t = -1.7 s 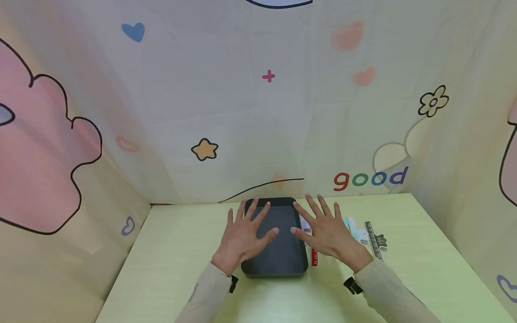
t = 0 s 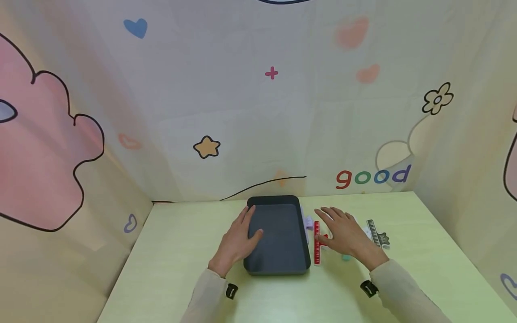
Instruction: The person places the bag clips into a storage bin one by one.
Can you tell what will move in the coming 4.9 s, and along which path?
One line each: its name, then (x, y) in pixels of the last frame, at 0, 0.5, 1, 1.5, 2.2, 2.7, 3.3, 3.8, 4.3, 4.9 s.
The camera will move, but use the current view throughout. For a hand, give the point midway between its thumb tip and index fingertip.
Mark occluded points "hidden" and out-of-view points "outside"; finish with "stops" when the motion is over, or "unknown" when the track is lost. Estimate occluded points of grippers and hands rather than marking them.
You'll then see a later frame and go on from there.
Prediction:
red bag clip: (318, 242) (318, 242) (318, 242) (318, 242) (319, 242) (319, 238) (314, 226) (301, 217) (286, 212) (272, 216)
left hand: (261, 214) (254, 220) (250, 224) (249, 228) stops
right hand: (315, 219) (320, 228) (321, 234) (320, 236) (320, 237) (322, 233) (316, 222) (305, 214) (291, 208) (277, 212)

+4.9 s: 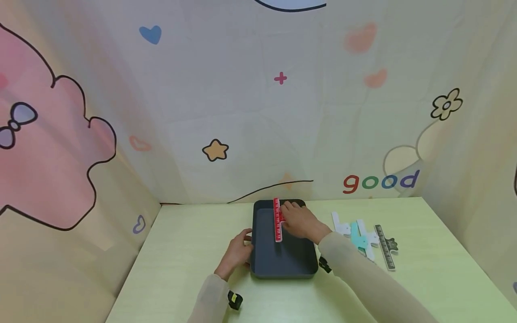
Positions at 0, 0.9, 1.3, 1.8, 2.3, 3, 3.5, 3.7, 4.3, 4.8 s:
red bag clip: (279, 219) (271, 225) (268, 228) stops
right hand: (284, 215) (274, 218) (271, 219) (270, 221) (272, 217) (282, 213) (296, 209) (301, 209) (316, 214) (316, 219)

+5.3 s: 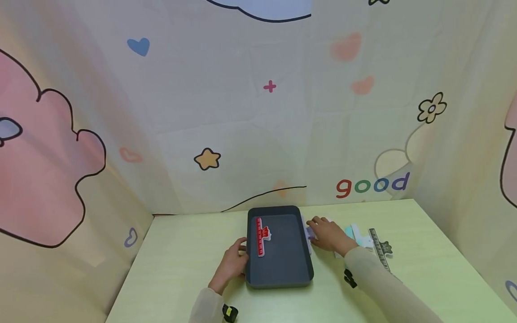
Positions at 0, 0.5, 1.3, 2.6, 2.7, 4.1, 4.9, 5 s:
lavender bag clip: (309, 235) (309, 235) (308, 234) (305, 222) (304, 221) (281, 225) (278, 231) (277, 231)
right hand: (309, 228) (307, 228) (309, 228) (308, 217) (307, 217) (285, 219) (281, 222) (280, 223)

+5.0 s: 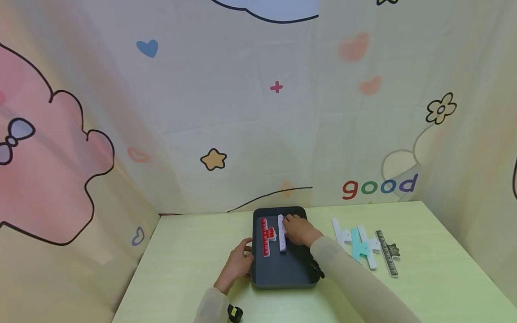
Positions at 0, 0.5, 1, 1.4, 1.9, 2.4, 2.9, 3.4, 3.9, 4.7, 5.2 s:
right hand: (286, 224) (284, 224) (283, 225) (283, 222) (287, 219) (299, 215) (318, 215) (332, 218) (338, 223) (341, 231) (339, 232)

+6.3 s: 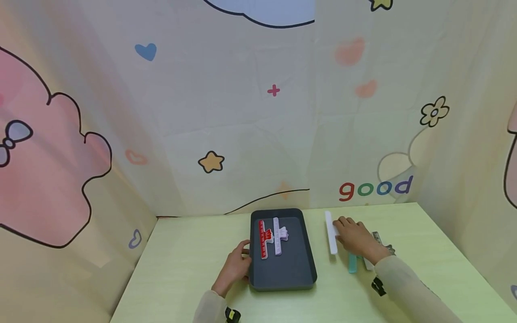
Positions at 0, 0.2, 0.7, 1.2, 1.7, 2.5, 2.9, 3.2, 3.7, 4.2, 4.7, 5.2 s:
white bag clip: (332, 232) (330, 230) (317, 226) (307, 225) (300, 227) (295, 232) (295, 234) (292, 235) stops
right hand: (332, 226) (330, 224) (320, 222) (310, 221) (304, 221) (298, 225) (298, 227) (296, 227) (295, 229) (292, 229) (294, 228) (308, 224)

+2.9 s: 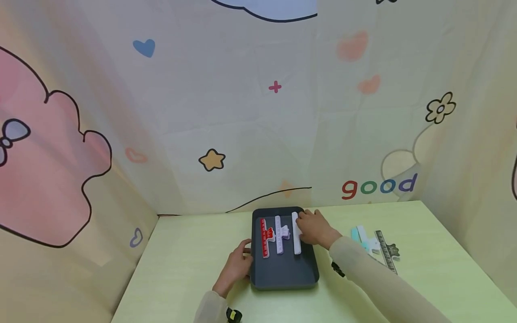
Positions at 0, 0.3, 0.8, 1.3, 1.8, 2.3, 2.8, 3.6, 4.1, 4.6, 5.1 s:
right hand: (300, 226) (298, 225) (297, 228) (294, 228) (296, 227) (310, 223) (332, 224) (353, 238) (356, 242) (355, 242) (352, 240)

